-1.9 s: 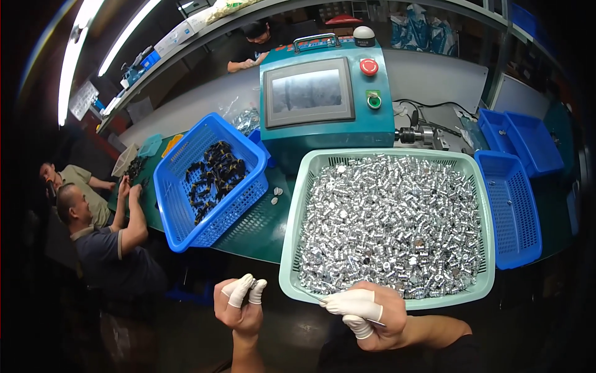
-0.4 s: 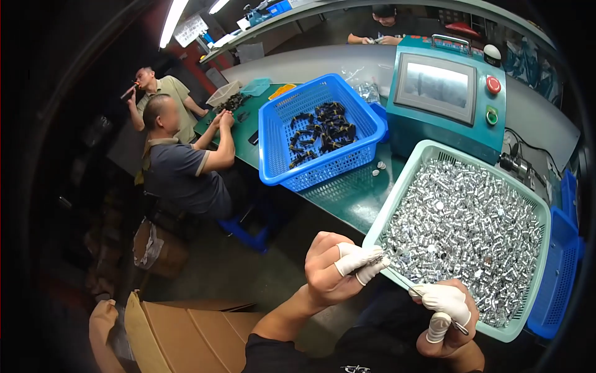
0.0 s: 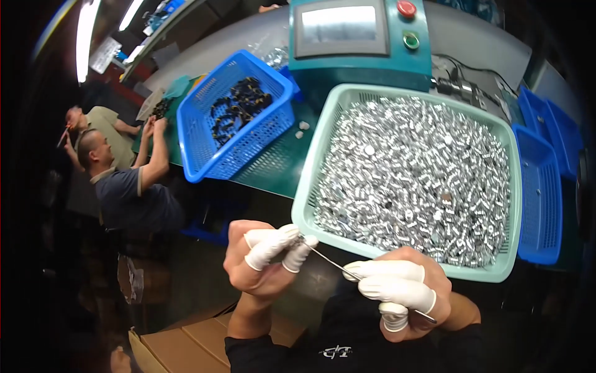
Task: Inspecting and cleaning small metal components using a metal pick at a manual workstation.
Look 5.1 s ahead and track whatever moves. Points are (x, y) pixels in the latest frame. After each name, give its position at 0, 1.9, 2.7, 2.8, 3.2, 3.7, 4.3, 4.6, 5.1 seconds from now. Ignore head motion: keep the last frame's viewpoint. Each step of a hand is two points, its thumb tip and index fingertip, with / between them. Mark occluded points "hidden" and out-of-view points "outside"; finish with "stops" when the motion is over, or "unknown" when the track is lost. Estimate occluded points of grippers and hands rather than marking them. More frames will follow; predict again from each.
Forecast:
thin metal pick: (369, 283) (380, 294) (431, 273) (441, 277) (467, 279) (506, 269) (494, 275) (488, 283) (483, 272)
small silver metal fitting: (301, 239) (329, 261) (308, 255) (318, 260) (359, 266) (447, 152) (535, 188) (535, 188) (536, 165)
left hand: (309, 236)/(294, 230) (327, 258)/(329, 253) (324, 253)/(302, 243) (330, 255)/(312, 245) (362, 261)/(351, 254) (427, 158)/(436, 139) (528, 169)/(533, 159) (509, 155)/(518, 148) (509, 160)/(507, 158)
right hand: (381, 306)/(370, 284) (349, 318)/(367, 287) (443, 299)/(438, 265) (454, 311)/(447, 270) (465, 283)/(464, 267) (502, 271)/(509, 258) (491, 271)/(494, 262) (485, 276)/(490, 264) (480, 268)/(486, 257)

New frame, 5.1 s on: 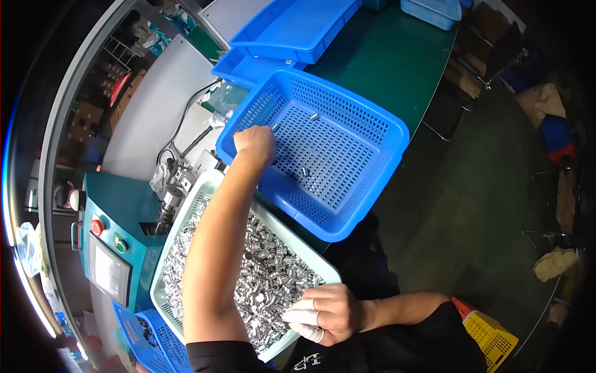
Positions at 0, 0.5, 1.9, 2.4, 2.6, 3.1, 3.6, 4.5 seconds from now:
thin metal pick: (300, 323) (312, 332) (285, 288) (250, 332) (249, 327) (248, 322) (247, 321) (236, 340)
small silver metal fitting: (231, 190) (167, 231) (234, 360) (243, 362) (244, 361) (246, 363) (247, 363) hidden
left hand: (262, 149)/(262, 145) (187, 235)/(166, 223) (234, 362)/(216, 357) (233, 361)/(222, 359) (234, 360)/(222, 358) (235, 360)/(224, 358) (236, 359)/(225, 360) (234, 354)/(224, 356)
right hand: (295, 323)/(288, 315) (306, 332)/(295, 326) (299, 311)/(267, 286) (235, 345)/(234, 333) (230, 342)/(239, 326) (235, 334)/(225, 315) (236, 329)/(226, 319) (228, 348)/(238, 332)

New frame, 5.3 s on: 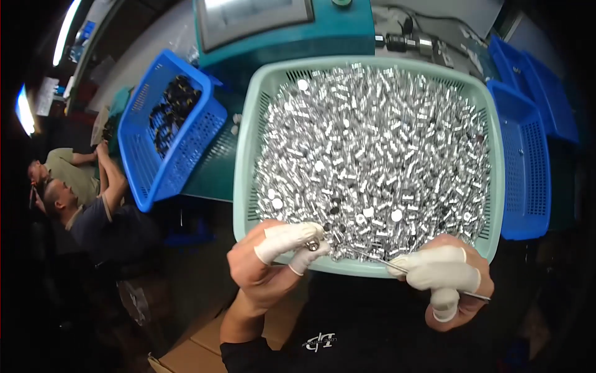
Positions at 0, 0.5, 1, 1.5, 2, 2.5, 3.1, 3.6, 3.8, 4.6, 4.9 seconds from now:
thin metal pick: (414, 274) (367, 283) (369, 281) (484, 253) (487, 246) (478, 244) (456, 282) (384, 315) (367, 307) (424, 295) (512, 289)
small silver metal fitting: (313, 244) (302, 250) (309, 251) hidden hidden hidden (329, 270) (312, 280) (301, 278) (351, 256) (457, 231)
left hand: (320, 244)/(311, 226) (313, 256)/(301, 237) (316, 252)/(310, 239) (327, 242)/(322, 229) (331, 227)/(327, 209) (334, 231)/(325, 215) (329, 251)/(320, 242) (317, 270)/(301, 263) (311, 269)/(298, 260) (330, 233)/(334, 229) (492, 199)/(498, 186)
right hand: (428, 302)/(413, 269) (372, 312)/(360, 283) (356, 295)/(352, 274) (492, 256)/(466, 241) (500, 250)/(475, 225) (485, 244)/(463, 227) (459, 290)/(438, 269) (375, 339)/(373, 319) (354, 334)/(355, 307) (405, 298)/(408, 285) (508, 323)/(510, 297)

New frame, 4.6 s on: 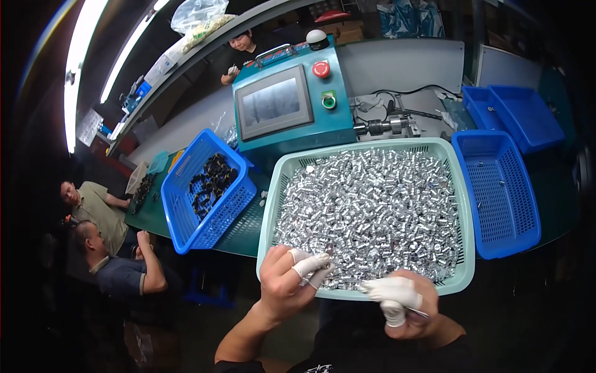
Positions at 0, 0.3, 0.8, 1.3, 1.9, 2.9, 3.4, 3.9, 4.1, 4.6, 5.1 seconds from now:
thin metal pick: (391, 301) (494, 295) (502, 276) hidden hidden (305, 286) (294, 298) (297, 295) (297, 298) (293, 303) (287, 295)
small silver metal fitting: (328, 266) (408, 248) (498, 214) hidden hidden hidden hidden hidden hidden hidden hidden
small silver metal fitting: hidden hidden hidden hidden (275, 258) (252, 260) (253, 270) (258, 274) (258, 276) (260, 281) (258, 287)
left hand: (324, 266)/(324, 259) (464, 229)/(467, 216) (452, 202)/(455, 188) (335, 192)/(332, 193) (284, 262)/(279, 246) (249, 276)/(255, 244) (252, 289)/(255, 255) (259, 290)/(260, 260) (260, 297)/(257, 262) (268, 297)/(260, 272) (274, 301)/(257, 285)
right hand: (376, 304)/(376, 293) (500, 327)/(495, 303) (508, 290)/(496, 271) (477, 236)/(466, 210) (438, 248)/(430, 231) (300, 309)/(303, 288) (290, 321)/(292, 302) (295, 316)/(299, 299) (291, 318)/(298, 302) (281, 318)/(289, 304) (283, 306)/(288, 294)

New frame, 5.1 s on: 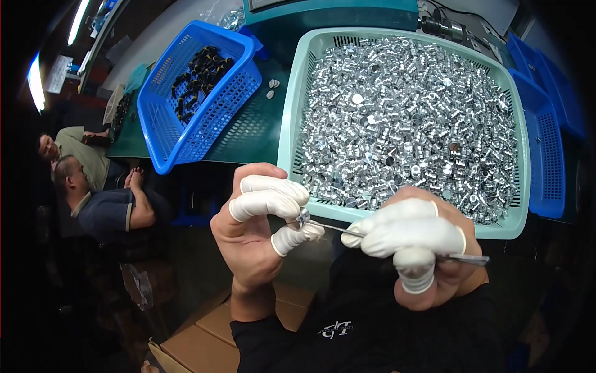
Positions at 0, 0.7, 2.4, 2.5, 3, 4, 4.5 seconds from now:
thin metal pick: (391, 242) (500, 171) (339, 265) (368, 272) (393, 254) (386, 259) (383, 263)
small silver metal fitting: (299, 218) (226, 226) hidden hidden (294, 215) (292, 219) (297, 222)
left hand: (325, 241)/(297, 214) (257, 232)/(219, 215) (286, 226)/(274, 217) (282, 218)/(271, 210) (303, 213)/(286, 201) (313, 215)/(289, 198) (316, 216)/(296, 203)
right hand: (394, 271)/(384, 238) (544, 166)/(505, 159) (341, 274)/(334, 261) (361, 280)/(357, 264) (408, 273)/(386, 246) (376, 292)/(375, 259) (367, 298)/(366, 261)

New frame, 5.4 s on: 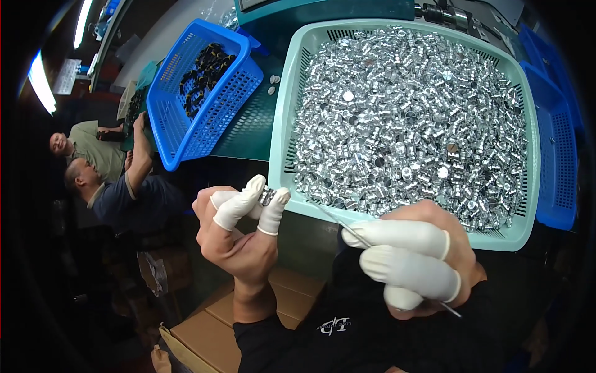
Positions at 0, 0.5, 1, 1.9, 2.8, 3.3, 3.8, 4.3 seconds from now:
thin metal pick: (384, 258) (364, 267) (352, 271) (367, 214) (435, 242) (390, 290) (360, 280) (408, 265)
small silver metal fitting: (267, 196) (272, 206) (270, 216) (288, 236) (282, 231) (288, 232) (290, 228) (281, 209)
left hand: (282, 191)/(262, 181) (297, 206)/(268, 189) (294, 213)/(265, 199) (325, 236)/(285, 215) (321, 229)/(274, 222) (325, 229)/(281, 221) (320, 223)/(282, 218) (310, 211)/(279, 196)
right hand: (371, 301)/(378, 263) (357, 313)/(351, 264) (348, 313)/(339, 267) (411, 198)/(364, 210) (492, 285)/(449, 245) (425, 345)/(399, 287) (348, 317)/(343, 275) (409, 317)/(393, 263)

